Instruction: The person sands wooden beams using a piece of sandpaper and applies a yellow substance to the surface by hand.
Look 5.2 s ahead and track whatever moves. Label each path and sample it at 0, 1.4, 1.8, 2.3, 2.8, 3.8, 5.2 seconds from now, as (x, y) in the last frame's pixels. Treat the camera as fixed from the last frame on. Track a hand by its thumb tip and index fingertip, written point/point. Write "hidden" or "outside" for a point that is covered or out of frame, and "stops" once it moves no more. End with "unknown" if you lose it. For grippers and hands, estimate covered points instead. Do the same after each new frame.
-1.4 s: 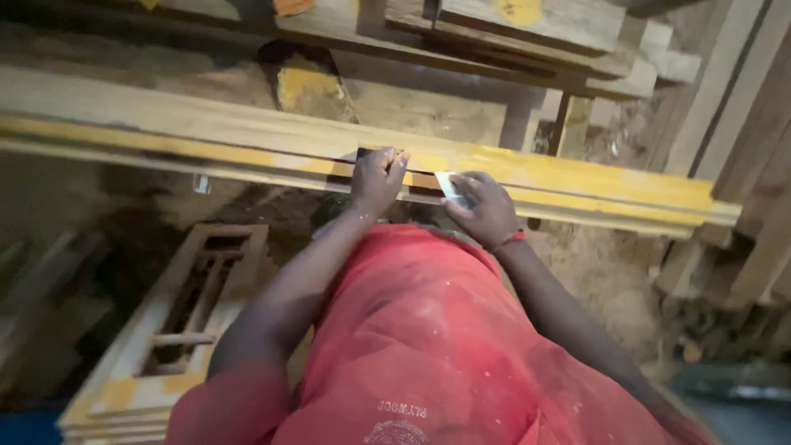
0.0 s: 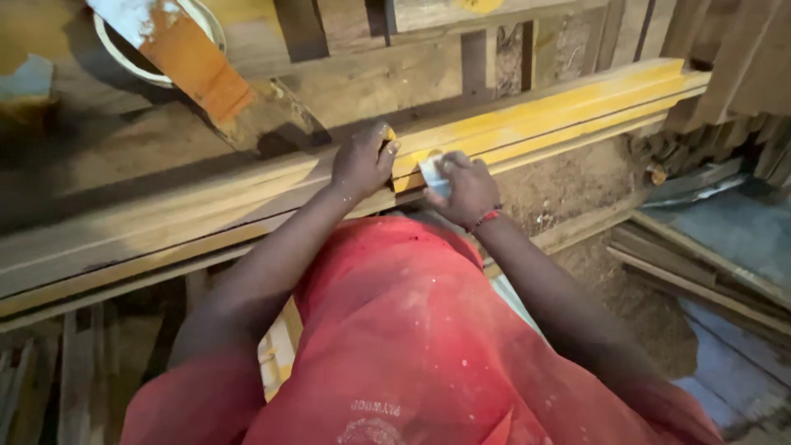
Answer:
orange and pale blue scraper card: (434, 174) (455, 180) (518, 194) (540, 156) (556, 139) (610, 209) (437, 191)
lump of yellow putty: (391, 137) hidden hidden hidden hidden hidden (354, 215)
left hand: (397, 146)/(389, 133) (374, 187)/(374, 169) (406, 193)/(398, 172) (431, 189)/(422, 167) (429, 192)/(428, 161) (520, 219)/(574, 206) (354, 224)/(354, 211)
right hand: (433, 193)/(443, 168) (460, 180)/(456, 187) (533, 182)/(520, 178) (557, 145)/(541, 141) (571, 127)/(554, 127) (646, 186)/(597, 190) (452, 198)/(441, 184)

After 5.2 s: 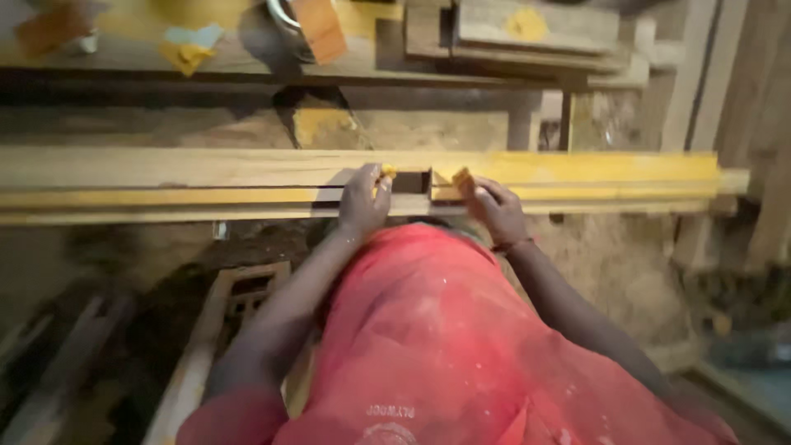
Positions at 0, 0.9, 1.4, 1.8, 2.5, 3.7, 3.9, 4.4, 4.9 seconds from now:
orange and pale blue scraper card: (465, 184) (435, 182) (433, 181) (448, 171) (517, 208) (530, 191) (555, 177) (556, 184) (558, 190)
lump of yellow putty: (387, 172) (379, 143) (377, 145) (381, 152) hidden (502, 172) (485, 174) (431, 167) (421, 165)
left hand: (385, 179)/(388, 170) (375, 152)/(380, 143) (372, 154)/(376, 146) (375, 157)/(381, 149) (433, 188)/(455, 160) (498, 188)/(503, 167) (482, 186)/(488, 170) (426, 179)/(432, 166) (415, 178)/(421, 165)
right hand: (477, 191)/(470, 181) (430, 203)/(441, 176) (420, 201)/(436, 181) (441, 171)/(455, 183) (531, 202)/(519, 204) (521, 211)/(536, 189) (547, 188)/(562, 183) (488, 183)/(497, 191) (580, 185)/(566, 178)

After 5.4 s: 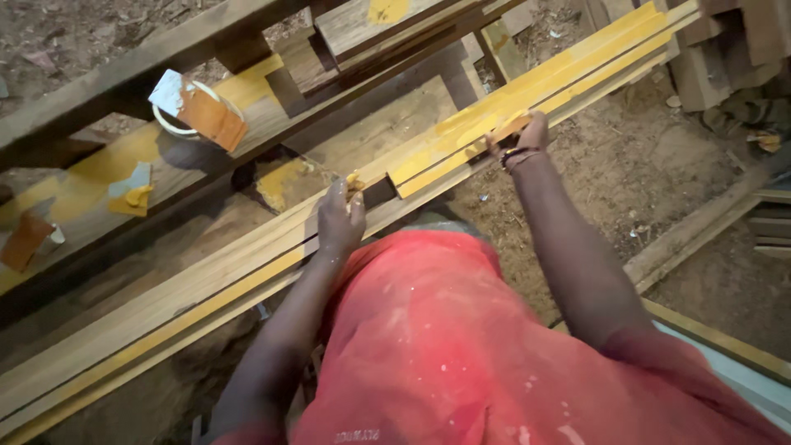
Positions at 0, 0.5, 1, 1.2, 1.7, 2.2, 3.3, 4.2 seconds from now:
orange and pale blue scraper card: (510, 129) (433, 177) (460, 186) (425, 180) (419, 155) (393, 190) (378, 200) (269, 253)
lump of yellow putty: (355, 183) (340, 181) (344, 180) (356, 188) (354, 206) (324, 188) (353, 290) (315, 305)
left hand: (357, 194)/(354, 176) (346, 196)/(337, 166) (356, 189)/(348, 180) (365, 190)/(357, 190) (355, 198)/(349, 213) (317, 188)/(321, 186) (349, 292)/(355, 291) (311, 303)/(324, 314)
right hand: (534, 112)/(512, 108) (451, 155)/(437, 156) (470, 170)/(451, 170) (429, 195)/(431, 168) (412, 163)/(429, 161) (403, 188)/(398, 190) (386, 185)/(364, 194) (296, 242)/(265, 254)

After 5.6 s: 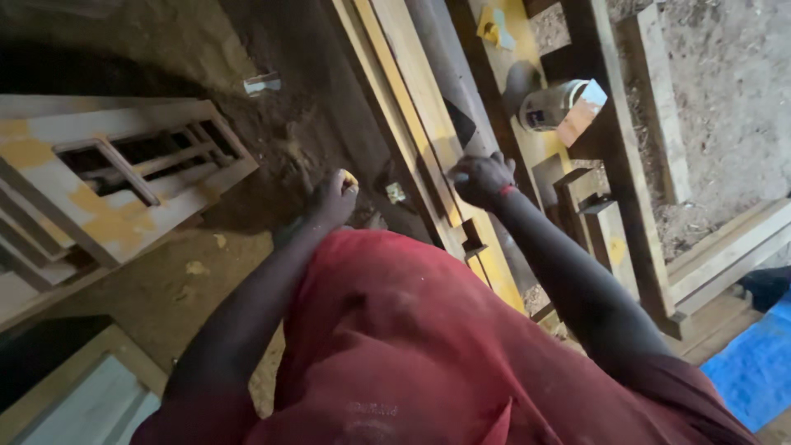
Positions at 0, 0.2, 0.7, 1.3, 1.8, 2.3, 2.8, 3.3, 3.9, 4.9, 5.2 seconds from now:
orange and pale blue scraper card: (456, 177) (474, 190) (465, 177) (471, 206) (459, 191) (501, 200) (467, 153) (482, 187) (461, 161) (502, 227) (483, 193)
lump of yellow putty: (349, 180) (356, 183) (366, 199) (370, 193) (385, 183) (369, 196) (361, 206) (353, 209) (352, 195) (349, 220) (369, 211)
left hand: (355, 187)/(351, 183) (363, 188)/(358, 184) (372, 200)/(369, 196) (378, 200)/(374, 196) (387, 190)/(384, 186) (374, 202)/(372, 200) (368, 214)/(365, 212) (361, 210)/(358, 207) (358, 199)/(356, 199) (355, 229)/(352, 227) (375, 216)/(373, 213)
right hand: (461, 186)/(452, 180) (478, 198)/(465, 191) (473, 189)/(469, 180) (477, 230)/(473, 209) (464, 203)/(457, 192) (499, 210)/(498, 195) (470, 167)/(463, 151) (487, 182)/(481, 174) (468, 175)/(455, 161) (509, 239)/(499, 224) (497, 202)/(484, 194)

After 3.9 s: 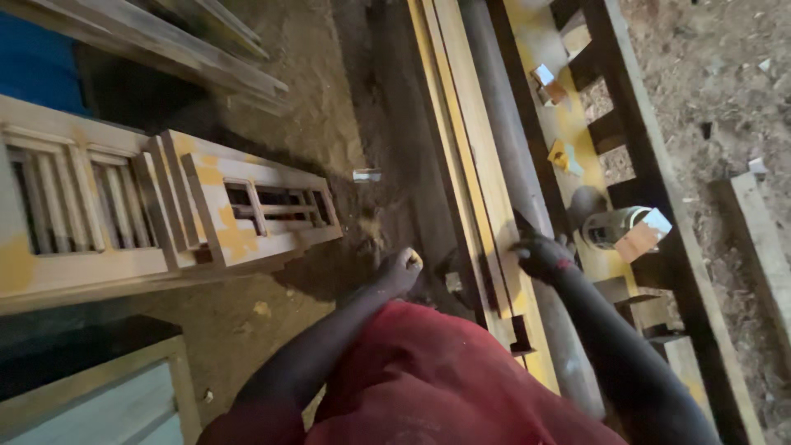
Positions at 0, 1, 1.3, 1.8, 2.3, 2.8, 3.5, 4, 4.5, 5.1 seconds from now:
orange and pale blue scraper card: (518, 251) (552, 325) (535, 286) (547, 327) (534, 308) (531, 262) (509, 272) (516, 209) (531, 220) (540, 262)
lump of yellow putty: (414, 258) (405, 281) (425, 277) (431, 278) (427, 265) (418, 263) (402, 223) (375, 200) (377, 190) (405, 170)
left hand: (418, 263)/(416, 262) (408, 291)/(406, 288) (429, 283)/(428, 280) (436, 281)/(435, 278) (429, 272)/(429, 270) (420, 268)/(420, 265) (405, 229)/(405, 228) (378, 209)/(376, 203) (384, 203)/(383, 192) (407, 182)/(409, 174)
right hand: (523, 264)/(513, 251) (557, 339)/(548, 321) (548, 297)/(536, 287) (552, 343)/(539, 327) (550, 327)/(537, 308) (535, 285)/(521, 271) (511, 285)/(504, 273) (530, 230)/(512, 224) (536, 232)/(524, 218) (537, 265)/(533, 261)

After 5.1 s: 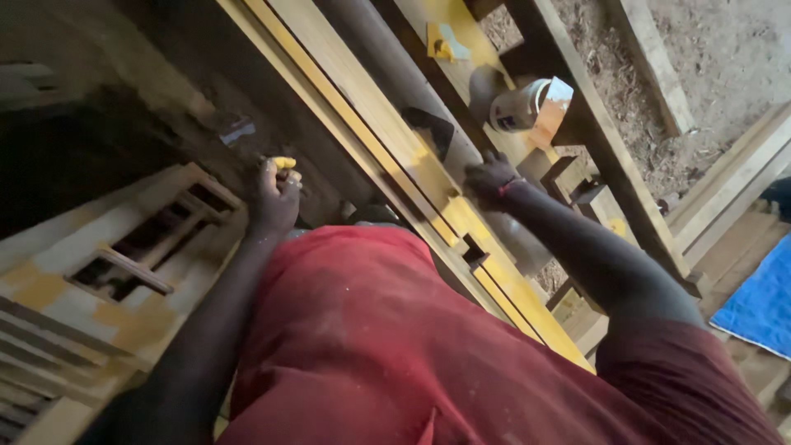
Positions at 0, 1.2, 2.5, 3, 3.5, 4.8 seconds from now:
orange and pale blue scraper card: (468, 185) (442, 162) (443, 148) (384, 90) (393, 117) (366, 116)
lump of yellow putty: (283, 163) (276, 138) (265, 134) (271, 140) (292, 107) (262, 137)
left hand: (293, 176)/(290, 164) (287, 154)/(285, 144) (277, 148)/(274, 137) (282, 156)/(280, 146) (299, 120)/(297, 110) (279, 154)/(273, 139)
right hand: (466, 192)/(461, 187) (451, 176)/(440, 172) (445, 161)/(434, 159) (396, 103)/(384, 93) (407, 135)/(389, 125) (382, 126)/(370, 116)

